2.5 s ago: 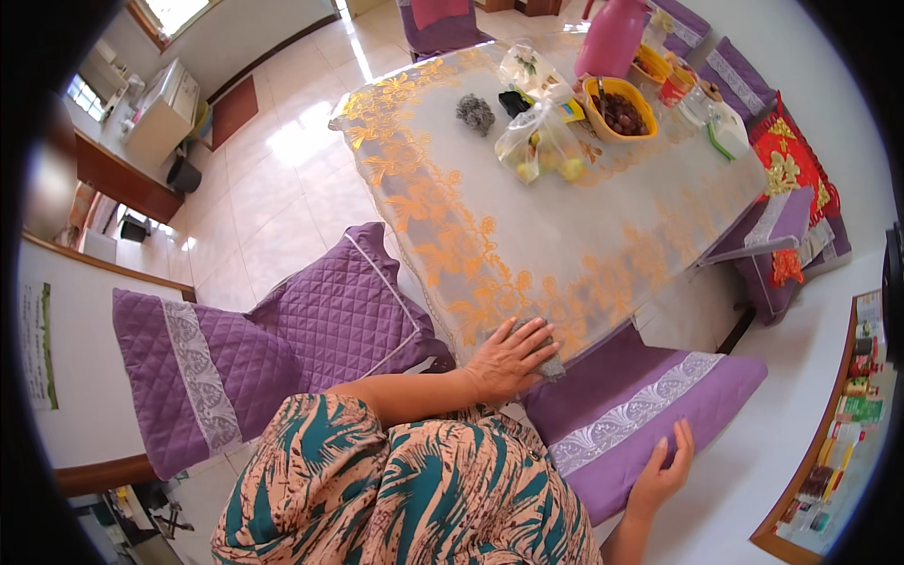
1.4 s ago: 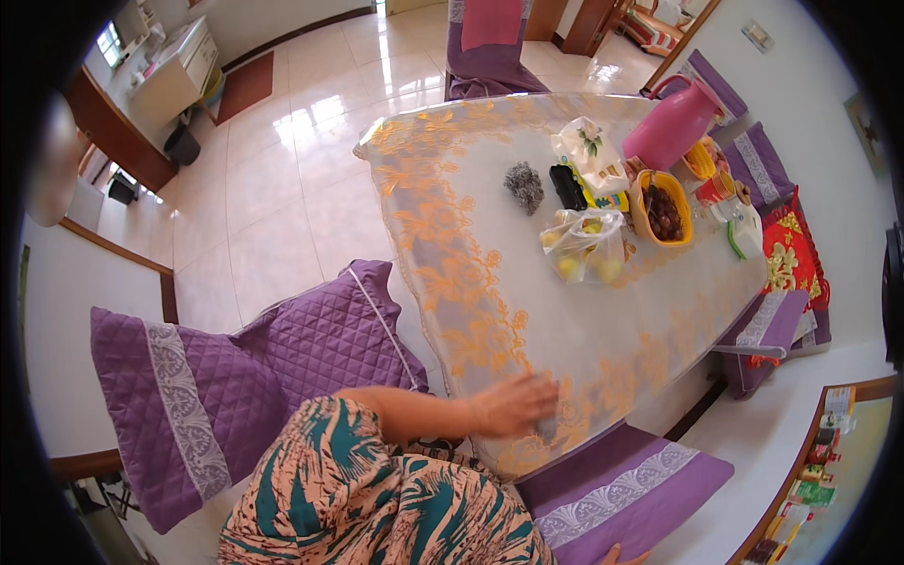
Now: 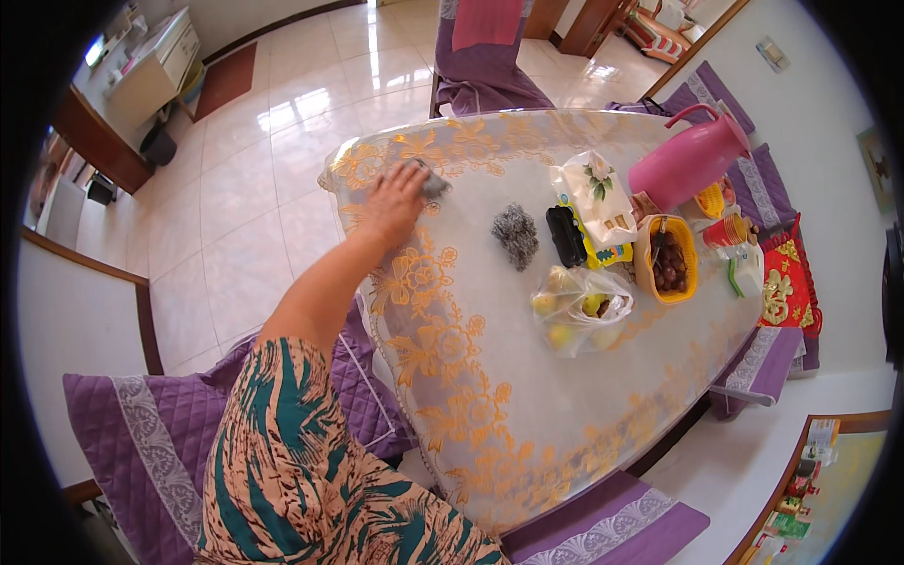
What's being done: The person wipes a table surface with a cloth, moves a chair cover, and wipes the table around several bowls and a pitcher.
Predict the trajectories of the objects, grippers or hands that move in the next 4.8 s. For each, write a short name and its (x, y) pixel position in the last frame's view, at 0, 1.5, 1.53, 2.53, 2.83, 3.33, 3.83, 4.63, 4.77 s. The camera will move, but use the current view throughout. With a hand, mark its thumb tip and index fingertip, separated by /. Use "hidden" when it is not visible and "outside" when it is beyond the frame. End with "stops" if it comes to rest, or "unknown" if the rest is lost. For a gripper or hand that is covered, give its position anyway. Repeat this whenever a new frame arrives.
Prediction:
gray cleaning cloth: (425, 182) (533, 478) (527, 482) (581, 367) (543, 413) (474, 486) (511, 390) (628, 385) (616, 425)
left hand: (419, 200)/(424, 170) (523, 499)/(551, 480) (515, 500)/(544, 482) (579, 389)/(593, 357) unknown

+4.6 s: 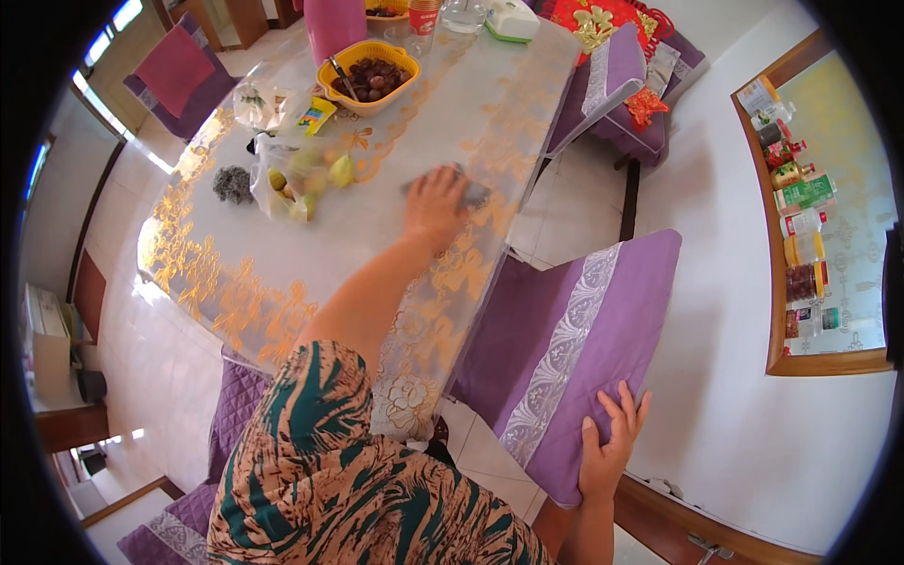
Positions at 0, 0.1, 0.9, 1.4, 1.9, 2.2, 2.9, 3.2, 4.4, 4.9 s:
gray cleaning cloth: (452, 191) (470, 231) (412, 391) (408, 379) (375, 354) (370, 310) (379, 371) (331, 312) (303, 347) (283, 285)
left hand: (461, 207)/(460, 173) (477, 255)/(487, 218) (419, 407)/(407, 365) (307, 460)/(296, 444) (309, 482)/(302, 470) (309, 472)/(301, 459) (314, 454)/(307, 442) (326, 466)/(319, 457) (337, 455)/(329, 445) (334, 449)/(327, 435)
right hand: (590, 424)/(601, 400) (590, 420)/(602, 396) (486, 495)/(480, 468) (385, 387)/(401, 345) (356, 356)/(358, 322) (357, 329)/(348, 292) (391, 405)/(356, 376) (337, 335)/(315, 302) (319, 373)/(280, 358) (289, 313)/(264, 284)

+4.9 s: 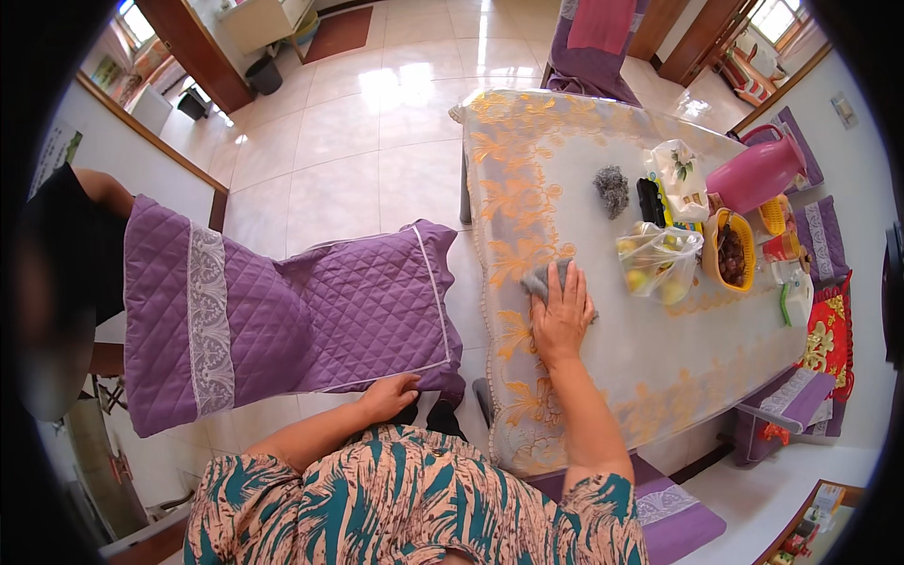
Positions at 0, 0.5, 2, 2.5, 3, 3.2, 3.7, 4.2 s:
gray cleaning cloth: (557, 288) (539, 398) (547, 299) (522, 147) (602, 136) (615, 145) (513, 125) (541, 363)
left hand: (412, 393)/(416, 377) (401, 377)/(404, 362) (543, 338)/(572, 310) (528, 175)/(536, 148) (613, 155)/(616, 140) (620, 167)/(628, 152) (526, 153)/(531, 130) (528, 395)/(555, 381)
right hand: (532, 304)/(548, 270) (525, 417)/(532, 381) (596, 379)/(623, 366) (590, 384)/(622, 375) (579, 389)/(620, 383) (578, 395)/(618, 385) (587, 388)/(621, 376) (599, 366)/(627, 360)

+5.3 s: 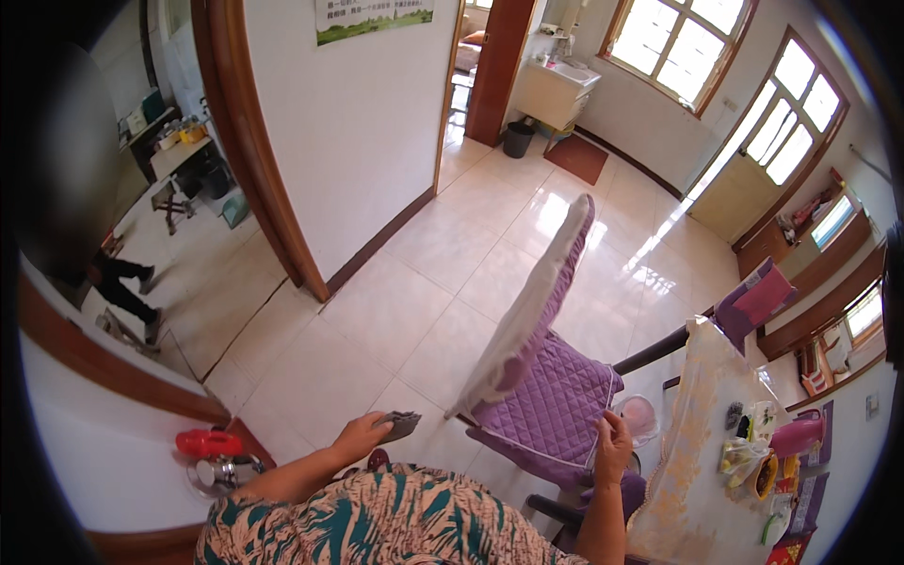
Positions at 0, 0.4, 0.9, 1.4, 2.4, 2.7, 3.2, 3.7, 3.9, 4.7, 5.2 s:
gray cleaning cloth: (397, 425) (363, 375) (367, 285) (436, 232) (579, 203) (621, 233) (739, 356) (697, 377) (689, 387) (686, 440) (694, 358)
left hand: (392, 428)/(392, 423) (364, 375)/(368, 370) (365, 286)/(368, 285) (434, 230)/(438, 232) (579, 201)/(587, 210) (622, 224)/(629, 232) (650, 247)/(650, 254) (690, 261)/(688, 268) (694, 269)/(692, 276) (714, 311)/(709, 317) (737, 362)/(738, 369)
right hand: (604, 423)/(607, 414) (591, 334)/(588, 327) (573, 249)/(604, 249) (572, 243)/(602, 241) (583, 196)/(583, 208) (625, 235)/(625, 243) (725, 350)/(732, 355) (688, 367)/(703, 385) (686, 376)/(693, 398) (686, 429)/(688, 451) (690, 343)/(698, 363)

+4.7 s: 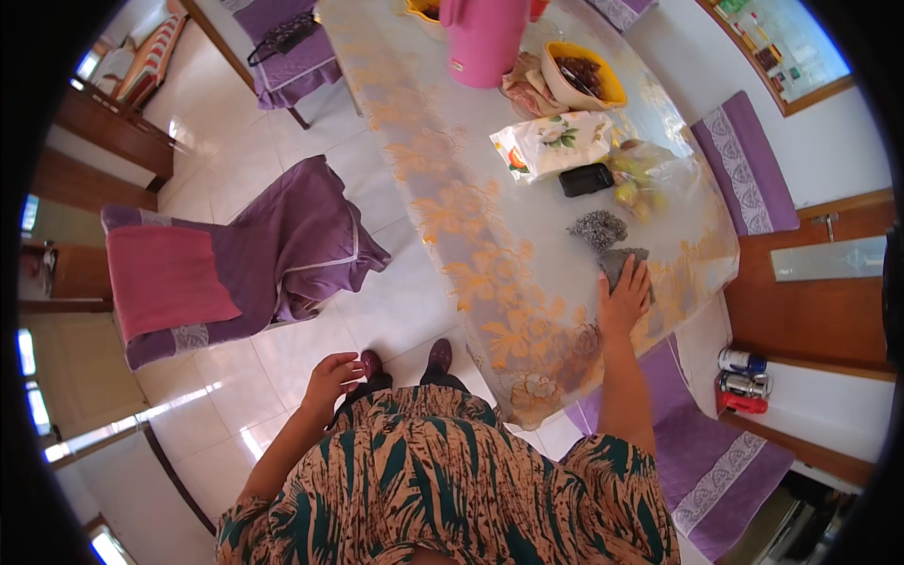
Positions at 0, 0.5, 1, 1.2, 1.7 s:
gray cleaning cloth: (624, 273) (539, 360) (585, 349) (621, 322) (652, 257)
left hand: (350, 364)/(356, 356) (377, 239)/(386, 225) (450, 171)/(450, 140) (450, 174)/(446, 142) (450, 178)/(445, 142)
right hand: (601, 276)/(631, 256) (518, 381)/(549, 351) (561, 351)/(600, 342) (597, 321)/(630, 310) (626, 258)/(652, 242)

